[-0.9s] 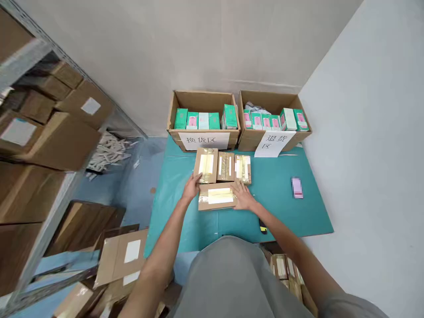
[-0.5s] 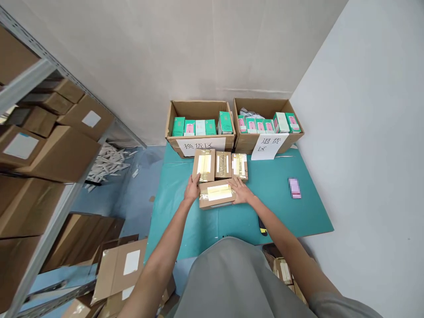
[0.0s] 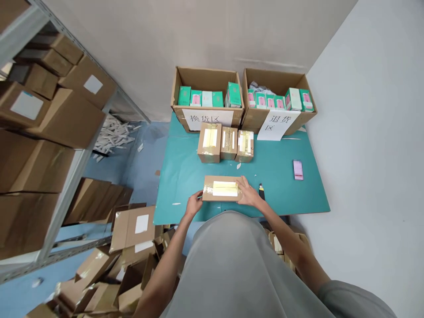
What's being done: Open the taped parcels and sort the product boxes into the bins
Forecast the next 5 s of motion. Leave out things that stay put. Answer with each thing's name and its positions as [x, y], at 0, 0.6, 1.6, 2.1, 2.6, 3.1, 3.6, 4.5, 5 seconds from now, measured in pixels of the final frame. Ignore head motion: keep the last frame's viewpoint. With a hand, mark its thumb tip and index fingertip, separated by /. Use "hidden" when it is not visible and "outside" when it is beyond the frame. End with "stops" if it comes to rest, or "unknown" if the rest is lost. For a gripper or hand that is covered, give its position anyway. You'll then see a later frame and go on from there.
long taped cardboard parcel: [223, 188] [226, 187] [227, 184] [222, 191] [217, 194] [218, 196] stops
left hand: [203, 197]/[207, 191] [210, 196]/[208, 186] [208, 192]/[209, 191] [205, 201]/[205, 200] [194, 197]/[195, 192] [194, 202]/[196, 198] [200, 211]/[201, 200] [197, 203]/[200, 205] [203, 214]/[201, 211]
right hand: [239, 203]/[234, 180] [234, 190]/[238, 182] [237, 189]/[242, 188] [236, 199]/[239, 195] [238, 199]/[239, 194] [240, 199]/[238, 196] [229, 208]/[231, 203] [241, 205]/[240, 208] [237, 210]/[237, 210]

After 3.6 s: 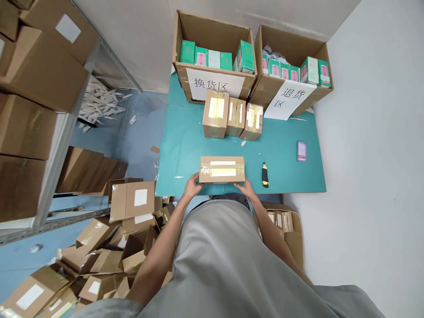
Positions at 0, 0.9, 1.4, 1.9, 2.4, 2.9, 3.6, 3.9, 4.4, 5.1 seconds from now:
long taped cardboard parcel: [222, 170] [224, 174] [224, 172] [225, 170] [223, 175] [223, 175] [219, 173] [218, 165] [220, 164] [238, 161]
left hand: [203, 184]/[204, 174] [200, 176]/[203, 179] [207, 187]/[205, 184] [201, 168]/[202, 169] [197, 173]/[201, 175] [205, 187]/[204, 177] [202, 175]/[200, 171] [203, 171]/[201, 168] [206, 170]/[203, 167] [244, 185]/[243, 171]
right hand: [233, 182]/[235, 178] [245, 180]/[243, 184] [240, 185]/[240, 186] [248, 171]/[245, 170] [249, 175]/[245, 176] [238, 187]/[238, 183] [238, 171]/[236, 172] [236, 164]/[235, 168] [239, 162]/[237, 167] [254, 166]/[250, 173]

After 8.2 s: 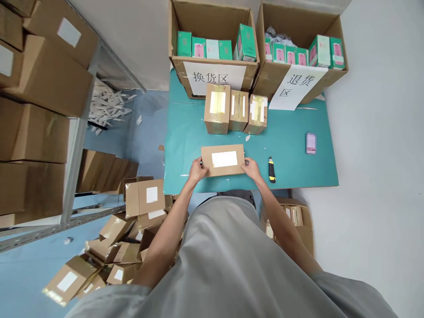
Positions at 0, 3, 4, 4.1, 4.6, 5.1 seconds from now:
long taped cardboard parcel: [223, 160] [239, 165] stops
black and yellow utility knife: [272, 170] [263, 171] [229, 171] [229, 170] [235, 169] [246, 166]
right hand: [240, 164]/[240, 159] [263, 158]/[261, 164] [228, 173]/[232, 174] [227, 172]/[231, 173] [226, 171]/[228, 169] [233, 172]/[234, 171]

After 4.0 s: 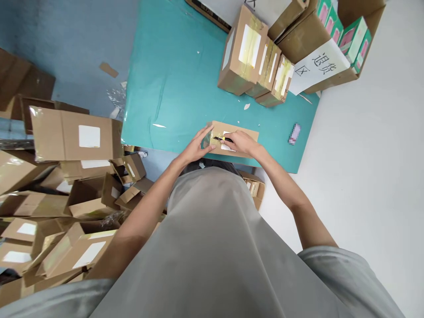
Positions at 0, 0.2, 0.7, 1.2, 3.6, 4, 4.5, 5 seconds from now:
long taped cardboard parcel: [234, 140] [233, 139] [234, 139] [234, 140] [231, 132] [234, 132] stops
black and yellow utility knife: [227, 140] [227, 139] [234, 140] [242, 139] [256, 139] [247, 141] [222, 138] [219, 136]
right hand: [222, 141]/[225, 143] [222, 140]/[223, 141] [221, 139]/[222, 137] [228, 141]/[227, 141] [251, 134]/[252, 138] [245, 140]/[245, 137] [220, 136]/[220, 128] [218, 136]/[216, 132]

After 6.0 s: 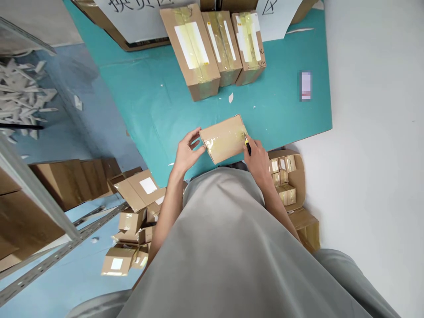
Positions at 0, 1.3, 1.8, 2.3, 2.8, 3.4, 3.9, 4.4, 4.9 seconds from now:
long taped cardboard parcel: [224, 140] [226, 130] [223, 131] [220, 132] [206, 145] [235, 131] stops
black and yellow utility knife: [247, 145] [253, 133] [249, 129] [254, 143] [238, 132] [262, 119] [235, 132] [232, 133] [236, 129]
left hand: [209, 145]/[203, 128] [245, 127]/[245, 124] [245, 129]/[244, 119] [237, 133]/[234, 118] [191, 156]/[184, 142] [213, 145]/[212, 134] [219, 142]/[216, 129] stops
right hand: [246, 146]/[245, 133] [251, 134]/[250, 119] [246, 130]/[250, 117] [255, 143]/[253, 134] [229, 124]/[229, 130] [260, 120]/[259, 125] [236, 133]/[230, 127] [227, 135]/[223, 134] [228, 132]/[224, 134]

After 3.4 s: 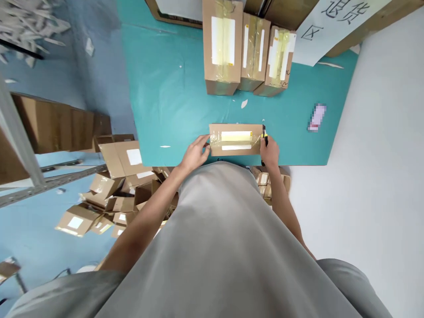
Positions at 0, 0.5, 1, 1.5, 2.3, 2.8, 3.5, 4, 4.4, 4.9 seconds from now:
long taped cardboard parcel: [236, 140] [237, 139] [237, 137] [237, 138] [238, 137] [235, 137] [230, 136] [221, 134] [209, 132] [213, 136]
black and yellow utility knife: [265, 137] [236, 141] [233, 141] [238, 139] [282, 138] [269, 142] [283, 145] [254, 146] [237, 127] [237, 111]
left hand: [210, 146]/[213, 135] [217, 144]/[218, 131] [218, 143]/[219, 130] [217, 144]/[217, 130] [223, 138]/[216, 131] [223, 126]/[216, 132] [214, 125]/[206, 131] [192, 123]/[189, 130] unknown
right hand: [263, 138]/[261, 142] [236, 142]/[232, 135] [227, 141]/[224, 138] [229, 139]/[225, 139] [272, 141]/[266, 141] [266, 143]/[258, 139] [279, 140]/[274, 142] [250, 136]/[247, 139] [236, 128]/[233, 129] [231, 114]/[230, 113]

